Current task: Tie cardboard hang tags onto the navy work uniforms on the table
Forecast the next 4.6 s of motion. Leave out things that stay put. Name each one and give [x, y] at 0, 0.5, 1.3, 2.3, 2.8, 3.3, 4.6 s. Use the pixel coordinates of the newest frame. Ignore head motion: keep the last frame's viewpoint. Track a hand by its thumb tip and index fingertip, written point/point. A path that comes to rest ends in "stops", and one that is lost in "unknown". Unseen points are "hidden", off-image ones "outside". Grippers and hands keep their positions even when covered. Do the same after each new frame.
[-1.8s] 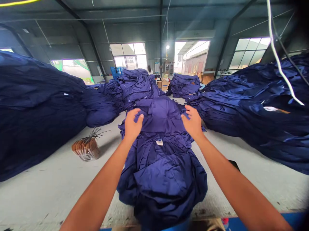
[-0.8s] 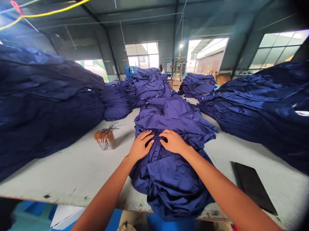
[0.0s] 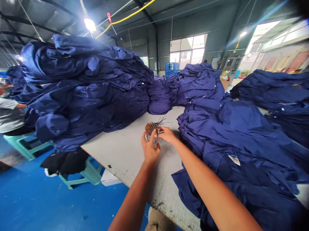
cardboard hang tag with string: [158, 133] [157, 130] [242, 164] [260, 184] [247, 165] stops
left hand: [156, 144]/[154, 130] [156, 145]/[154, 130] [218, 152]/[219, 151] [240, 150]/[234, 152] [238, 146]/[233, 143] stops
right hand: [155, 136]/[156, 130] [157, 129]/[160, 122] [260, 167]/[232, 151] [256, 165]/[253, 154] [241, 177]/[242, 158] [260, 168]/[246, 160] [259, 170]/[248, 161]

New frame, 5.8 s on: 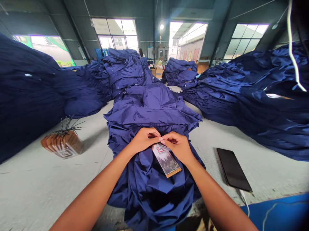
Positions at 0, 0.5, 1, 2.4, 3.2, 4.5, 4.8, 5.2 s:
left hand: [164, 138]/[162, 140] [158, 138]/[157, 139] [147, 130]/[152, 130] [152, 127]/[150, 128] [153, 130]/[153, 130] [150, 126]/[151, 126] [147, 122]/[147, 123] [147, 121]/[147, 123]
right hand: [163, 140]/[162, 141] [160, 141]/[160, 142] [162, 134]/[160, 136] [158, 133]/[159, 136] [158, 133]/[160, 137] [163, 133]/[161, 135] [165, 137]/[164, 140] [173, 141]/[172, 143]

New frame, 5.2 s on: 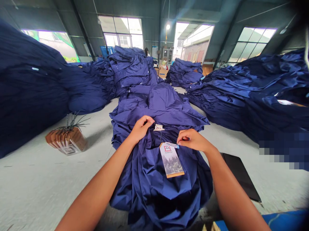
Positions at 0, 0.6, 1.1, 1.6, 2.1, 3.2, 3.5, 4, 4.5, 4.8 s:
cardboard hang tag with string: [171, 160] [171, 159] [165, 146] [165, 145] [165, 143] [163, 137] [162, 132] [163, 134] stops
left hand: [154, 121]/[153, 123] [154, 121]/[154, 122] [162, 115]/[160, 116] [163, 113]/[160, 115] [162, 119]/[163, 118] [161, 118]/[161, 119] [156, 113]/[158, 111] [164, 116]/[163, 116] [163, 116]/[163, 118] [162, 115]/[162, 116]
right hand: [180, 143]/[178, 145] [171, 136]/[171, 138] [162, 115]/[163, 120] [162, 116]/[162, 121] [163, 114]/[162, 117] [169, 111]/[169, 112] [164, 115]/[163, 117] stops

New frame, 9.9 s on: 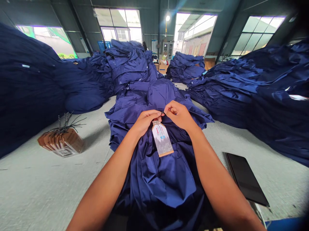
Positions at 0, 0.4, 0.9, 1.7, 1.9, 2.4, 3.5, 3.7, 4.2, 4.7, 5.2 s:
cardboard hang tag with string: [163, 140] [162, 138] [163, 139] [161, 138] [162, 140] [163, 141] [163, 141] [163, 141] [164, 140] [165, 150] [171, 164]
navy work uniform: [160, 175] [160, 175] [160, 175] [160, 175] [160, 175] [160, 175] [160, 175] [160, 175] [160, 175] [164, 190] [167, 197]
left hand: [162, 115]/[164, 117] [162, 114]/[159, 118] [165, 117]/[162, 119] [165, 118]/[165, 116] [165, 117]/[164, 117] [165, 119]/[164, 122] [163, 121]/[163, 123] [164, 122]/[162, 124] [164, 119]/[164, 117] [166, 170]/[160, 161] [147, 204]/[146, 184]
right hand: [167, 113]/[166, 114] [166, 116]/[164, 117] [167, 117]/[167, 121] [167, 114]/[168, 117] [169, 117]/[165, 116] [164, 118]/[162, 119] [166, 121]/[168, 126] [165, 119]/[168, 124] [171, 118]/[175, 123] [165, 144]/[174, 148] [173, 161]/[176, 159]

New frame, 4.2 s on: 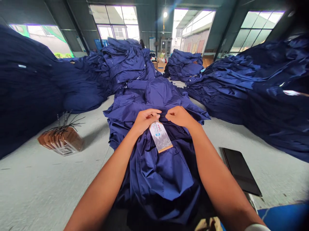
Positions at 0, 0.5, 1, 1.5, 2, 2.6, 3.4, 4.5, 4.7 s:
cardboard hang tag with string: [161, 137] [161, 146] [167, 159] [160, 150] [160, 150] hidden hidden hidden hidden
navy work uniform: [159, 169] [161, 182] [163, 188] [165, 184] [161, 183] [156, 97] [152, 103] stops
left hand: [161, 117]/[161, 115] [163, 165]/[157, 157] [145, 197]/[144, 178] [127, 188]/[142, 173] [127, 160]/[136, 156] [128, 80]/[126, 74] [147, 93]/[143, 94] [145, 99]/[142, 98] [145, 104]/[145, 102]
right hand: [167, 115]/[171, 121] [162, 141]/[170, 144] [169, 156]/[172, 155] [200, 175]/[192, 158] [198, 160]/[197, 159] [187, 82]/[188, 72] [154, 94]/[159, 91] [154, 101]/[159, 96] [154, 101]/[159, 97]

